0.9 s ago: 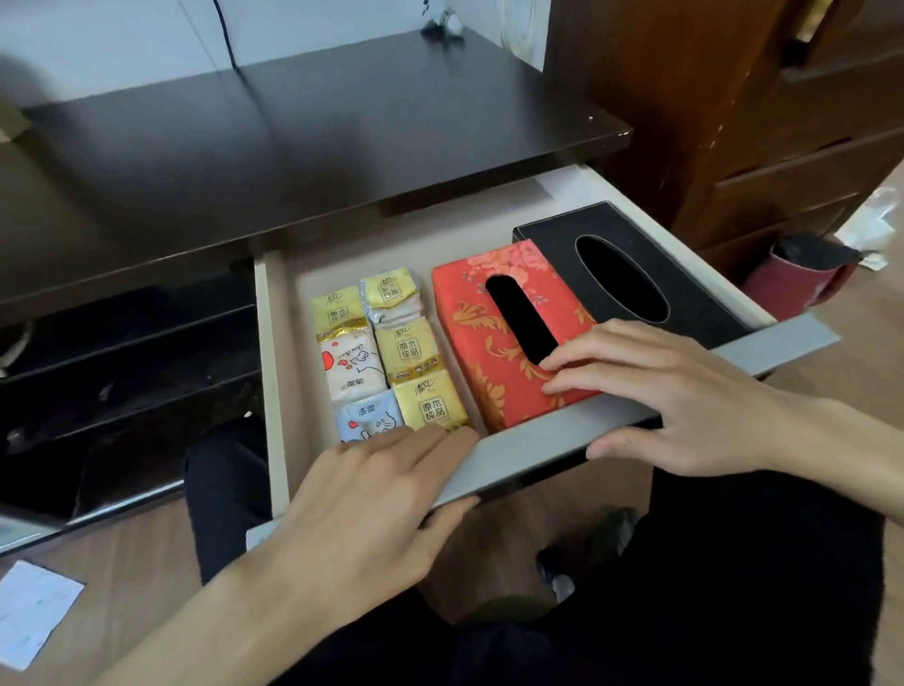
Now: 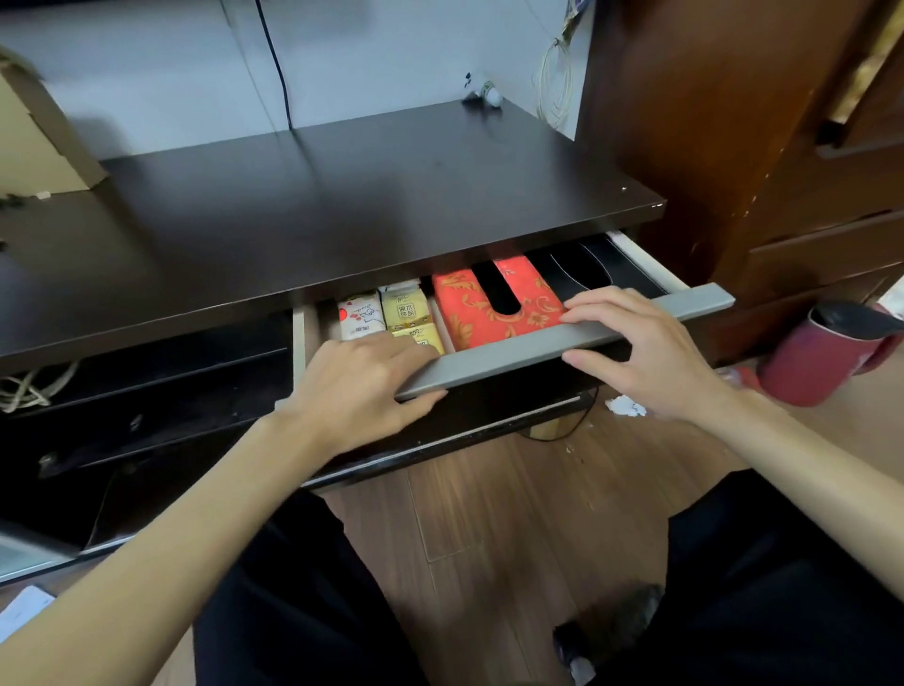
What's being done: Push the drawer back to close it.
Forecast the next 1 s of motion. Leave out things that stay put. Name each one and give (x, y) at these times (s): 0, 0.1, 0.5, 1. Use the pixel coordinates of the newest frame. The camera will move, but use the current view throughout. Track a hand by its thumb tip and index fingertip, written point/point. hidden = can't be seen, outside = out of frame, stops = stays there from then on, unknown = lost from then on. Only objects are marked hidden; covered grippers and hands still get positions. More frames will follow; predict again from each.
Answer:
dark drawer with silver trim: (497, 351) (494, 341) (486, 323) (470, 324)
left hand: (440, 390)/(431, 359) (432, 373)/(420, 347) (397, 352)/(392, 348) (364, 393)/(322, 345)
right hand: (569, 349)/(564, 318) (595, 331)/(589, 306) (617, 280)/(686, 241) (578, 293)/(641, 271)

